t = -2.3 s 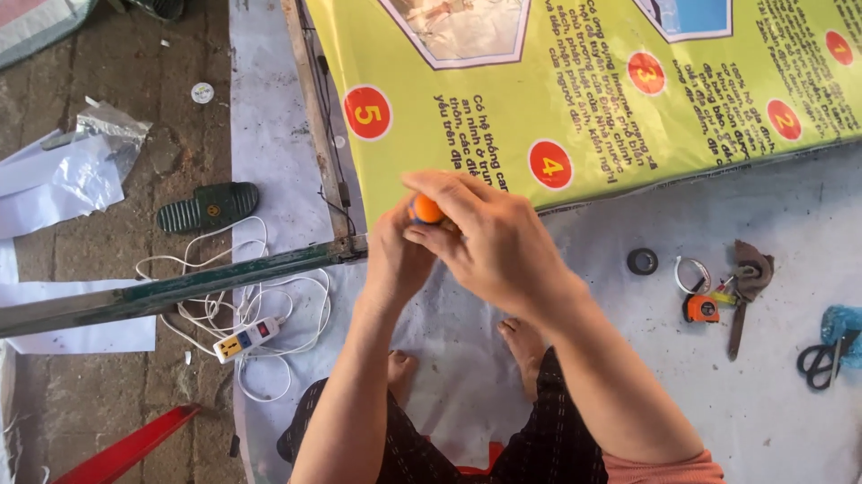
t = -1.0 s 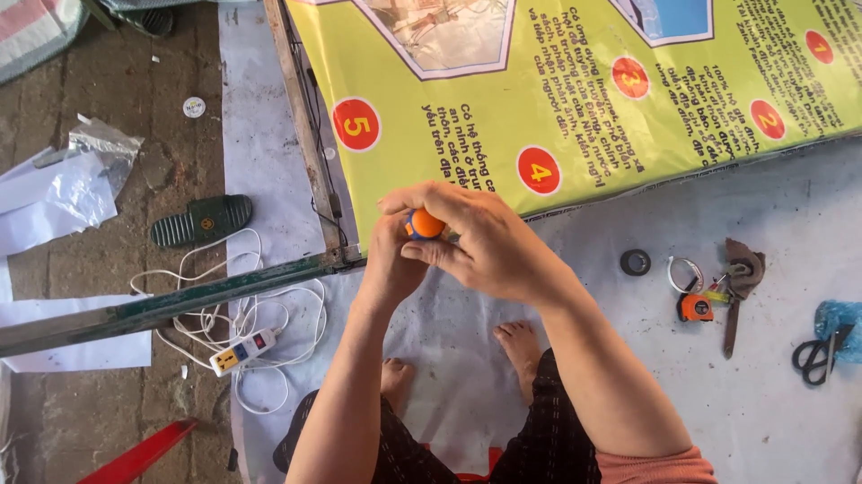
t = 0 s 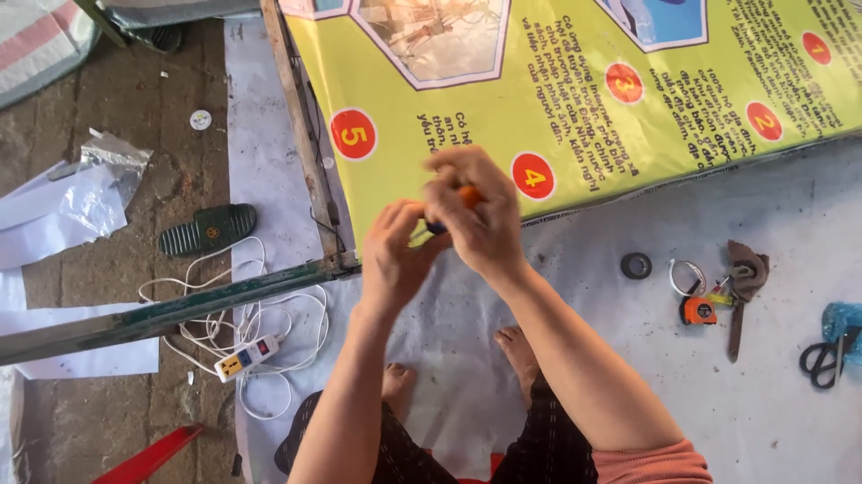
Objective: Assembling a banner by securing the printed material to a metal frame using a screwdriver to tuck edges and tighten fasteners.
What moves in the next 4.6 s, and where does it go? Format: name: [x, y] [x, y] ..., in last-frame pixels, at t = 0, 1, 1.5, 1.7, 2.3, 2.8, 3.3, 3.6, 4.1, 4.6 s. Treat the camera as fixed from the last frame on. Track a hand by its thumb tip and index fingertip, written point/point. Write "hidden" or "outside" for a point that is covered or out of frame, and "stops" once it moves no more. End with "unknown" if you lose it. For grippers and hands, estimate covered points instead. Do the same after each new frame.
blue and orange screwdriver: [447, 211] [429, 184] [494, 194] [602, 219] [608, 287] [627, 290] [633, 304] [631, 308] [626, 305] [622, 300]
small metal washer: hidden hidden hidden hidden [537, 287] [564, 279] [576, 299] [576, 308] [572, 307] [556, 302]
left hand: [453, 230]/[435, 222] [402, 242]/[405, 239] [433, 236]/[440, 233] [468, 248]/[477, 235] [414, 282]/[409, 228] [403, 304]/[411, 263] [484, 292]/[487, 257] [499, 287]/[501, 262] [488, 293]/[491, 278] [486, 294]/[489, 276]
right hand: [426, 186]/[427, 158] [412, 193]/[416, 154] [494, 186]/[506, 157] [632, 214]/[664, 188] [644, 278]/[638, 277] [663, 284]/[656, 283] [667, 299]/[660, 296] [662, 301]/[657, 298] [659, 297]/[653, 294] [653, 295]/[649, 291]

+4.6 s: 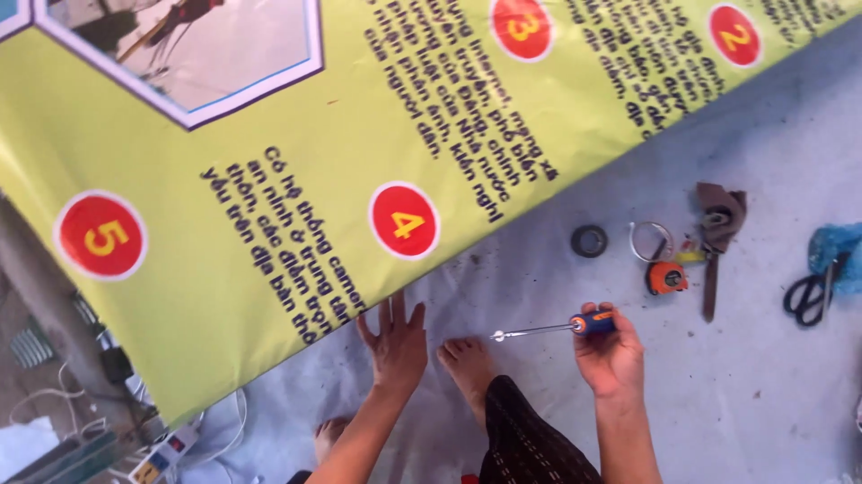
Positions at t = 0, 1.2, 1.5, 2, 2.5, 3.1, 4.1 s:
blue and orange screwdriver: [576, 324] [595, 341] [595, 341] [602, 338] [584, 351] [573, 356] [570, 357]
small metal washer: [498, 335] [524, 366] [524, 367] [538, 349] [518, 359] [506, 363] [500, 369]
left hand: [417, 333]/[416, 310] [512, 261]/[511, 247] [493, 270]/[494, 251] [363, 339]/[329, 309] [308, 362]/[255, 349] [305, 356]/[257, 326] [286, 375]/[255, 335]
right hand: [614, 314]/[608, 309] [631, 325]/[624, 320] [631, 326]/[624, 319] [640, 326]/[631, 318] [629, 340]/[619, 332] [618, 343]/[607, 333] [616, 342]/[606, 334]

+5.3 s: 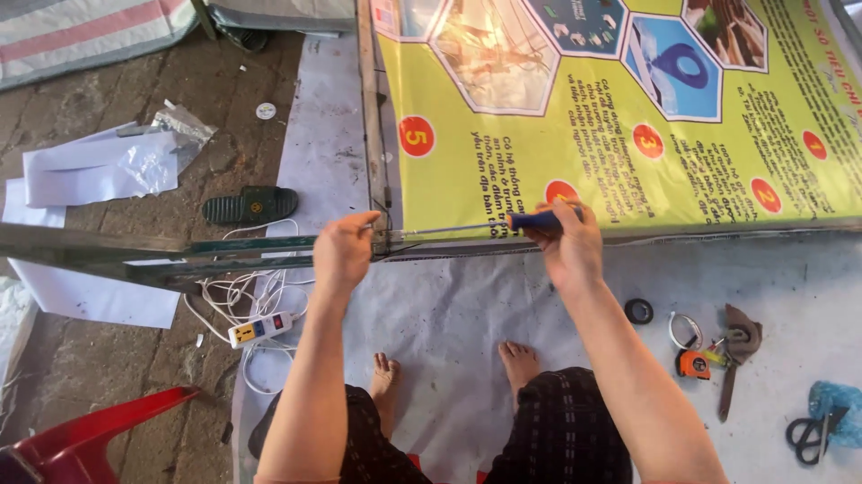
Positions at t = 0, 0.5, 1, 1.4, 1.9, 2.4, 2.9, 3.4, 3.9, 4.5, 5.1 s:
blue and orange screwdriver: [512, 222] [479, 198] [413, 196] [388, 194] [396, 179] [397, 182] [404, 185] [405, 193] [508, 178] [551, 220] [511, 212]
left hand: [367, 234]/[380, 219] [375, 236]/[385, 204] [376, 236]/[382, 207] [375, 238]/[383, 210] [385, 240]/[385, 210] [386, 233]/[386, 215] [384, 239]/[384, 230] [384, 238]/[383, 233] [387, 237]/[381, 232] [410, 231]/[409, 228] [437, 237]/[436, 234]
right hand: [559, 198]/[572, 206] [504, 167]/[527, 168] [404, 198]/[417, 173] [387, 206]/[377, 168] [380, 188]/[399, 160] [383, 193]/[391, 159] [386, 196]/[401, 166] [392, 200]/[407, 171] [509, 177]/[541, 143] [559, 214]/[585, 191] [515, 210]/[537, 189]

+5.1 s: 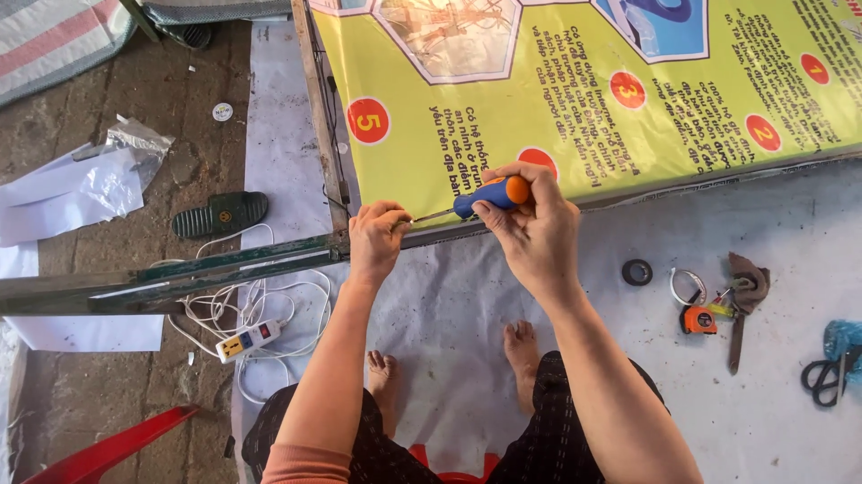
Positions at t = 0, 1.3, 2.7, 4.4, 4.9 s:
right hand: [477, 199]/[500, 172] [463, 202]/[483, 176] [453, 203]/[470, 179] [459, 196]/[464, 164] [440, 198]/[479, 165]

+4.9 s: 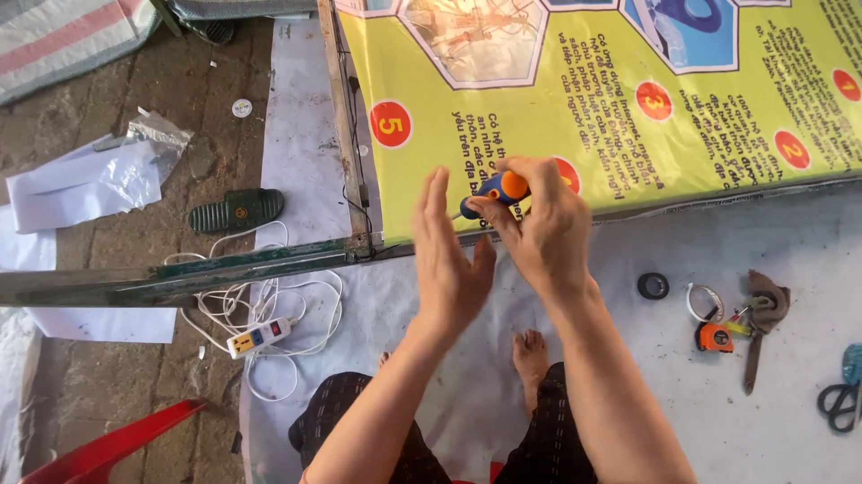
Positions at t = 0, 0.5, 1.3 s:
blue and orange screwdriver: [486, 196] [482, 187] [470, 185]
left hand: [488, 233]/[448, 174] [481, 202]/[485, 183] [483, 202]/[483, 185]
right hand: [465, 198]/[507, 165] [455, 192]/[482, 160] [449, 195]/[467, 158]

